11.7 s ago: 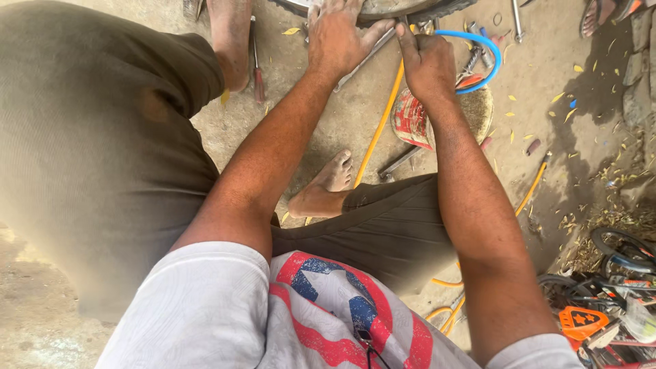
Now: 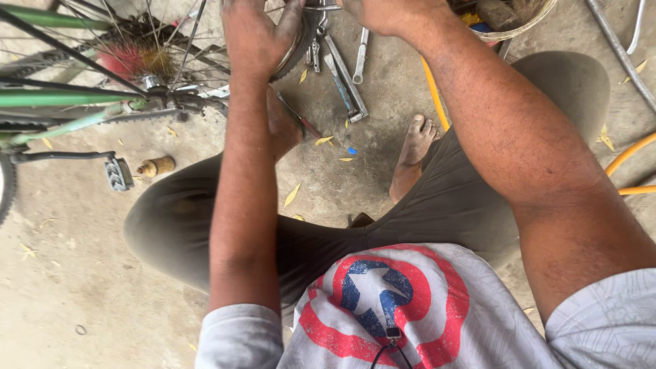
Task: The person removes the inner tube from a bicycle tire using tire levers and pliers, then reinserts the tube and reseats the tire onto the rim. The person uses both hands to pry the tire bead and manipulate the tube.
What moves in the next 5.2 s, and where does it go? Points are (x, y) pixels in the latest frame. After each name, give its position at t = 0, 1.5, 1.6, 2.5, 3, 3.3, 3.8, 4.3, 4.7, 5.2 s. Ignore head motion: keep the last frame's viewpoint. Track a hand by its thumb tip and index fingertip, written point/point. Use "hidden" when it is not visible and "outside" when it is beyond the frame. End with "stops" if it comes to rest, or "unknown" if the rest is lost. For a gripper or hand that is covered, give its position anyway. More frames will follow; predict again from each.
metal tire lever: hidden hidden (302, 39) (298, 44) outside outside outside outside outside (327, 5)
bicycle rear wheel with black tire: (179, 46) hidden (177, 49) (168, 44) (174, 45) (173, 40) (169, 41) (161, 42) (159, 40) (165, 40)

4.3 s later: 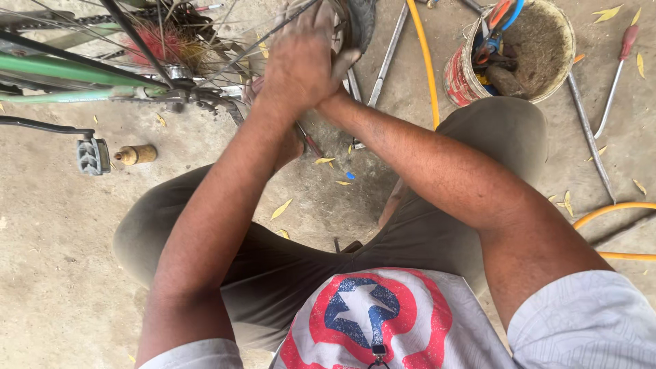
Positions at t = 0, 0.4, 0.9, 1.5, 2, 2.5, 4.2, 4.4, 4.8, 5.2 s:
metal tire lever: (370, 34) (371, 40) (373, 48) (362, 25) hidden hidden hidden (339, 64) (347, 62) (356, 59)
bicycle rear wheel with black tire: (205, 43) (206, 42) (211, 43) (218, 38) (215, 44) (209, 53) hidden hidden (211, 38) (219, 47)
left hand: (357, 49)/(323, 0) (335, 54)/(317, 3) (327, 37)/(311, 12) (346, 7)/(323, 17) (337, 45)/(312, 5) (331, 54)/(303, 17) unknown
right hand: (284, 68)/(287, 85) (340, 118)/(346, 117) (376, 62)/(388, 62) (372, 35)/(403, 41) (290, 73)/(294, 68) (352, 100)/(353, 100) (344, 49)/(357, 75) (328, 59)/(324, 88) (312, 85)/(317, 88) (369, 69)/(371, 65)

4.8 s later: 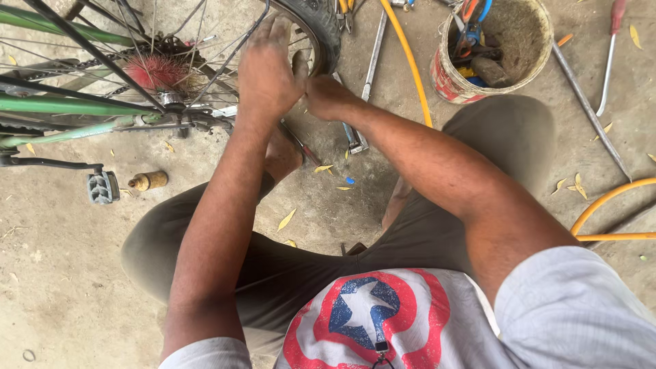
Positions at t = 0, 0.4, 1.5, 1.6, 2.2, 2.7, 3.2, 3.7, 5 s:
metal tire lever: (326, 68) (332, 64) hidden hidden hidden hidden (319, 109) (335, 106) (330, 40)
bicycle rear wheel with black tire: (195, 62) (199, 67) (196, 70) (198, 62) (197, 61) (190, 64) (199, 88) (198, 83) (198, 60)
left hand: (295, 56)/(281, 22) (295, 53)/(272, 16) (309, 25)/(285, 36) (309, 21)/(284, 33) (313, 54)/(280, 44) (298, 56)/(280, 40) (300, 85)/(292, 66) (293, 94)/(286, 73) (321, 29)/(303, 40)
right hand: (299, 95)/(304, 98) (345, 71)/(349, 68) (315, 33)/(331, 37) (313, 35)/(334, 37) (302, 59)/(297, 61) (262, 89)/(267, 74) (340, 110)/(340, 109) (359, 105)/(357, 98) (335, 49)/(353, 46)

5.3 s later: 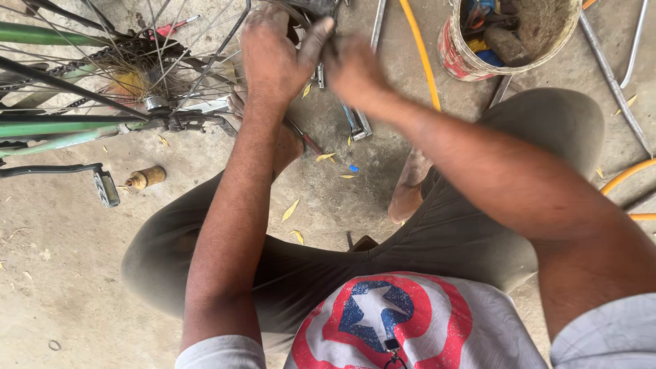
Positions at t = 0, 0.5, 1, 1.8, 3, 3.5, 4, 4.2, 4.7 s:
metal tire lever: (332, 30) (335, 41) (338, 49) hidden (284, 27) (301, 26) (294, 28) (292, 28) (287, 30)
bicycle rear wheel with black tire: (179, 59) (177, 64) (180, 70) (207, 47) (176, 76) (175, 70) (181, 70) (184, 70) (171, 58)
left hand: (328, 20)/(297, 17) (300, 57)/(281, 10) (301, 47)/(288, 28) (327, 52)/outside (95, 151)/(40, 100) (135, 144)/(77, 112) (133, 132)/(82, 115) (130, 126)/(91, 116) (112, 137)/(31, 121)
right hand: (317, 46)/(322, 53) (307, 92)/(306, 93) (339, 61)/(358, 62) (273, 68)/(274, 83) (275, 28)/(278, 45) (311, 40)/(315, 22) unknown

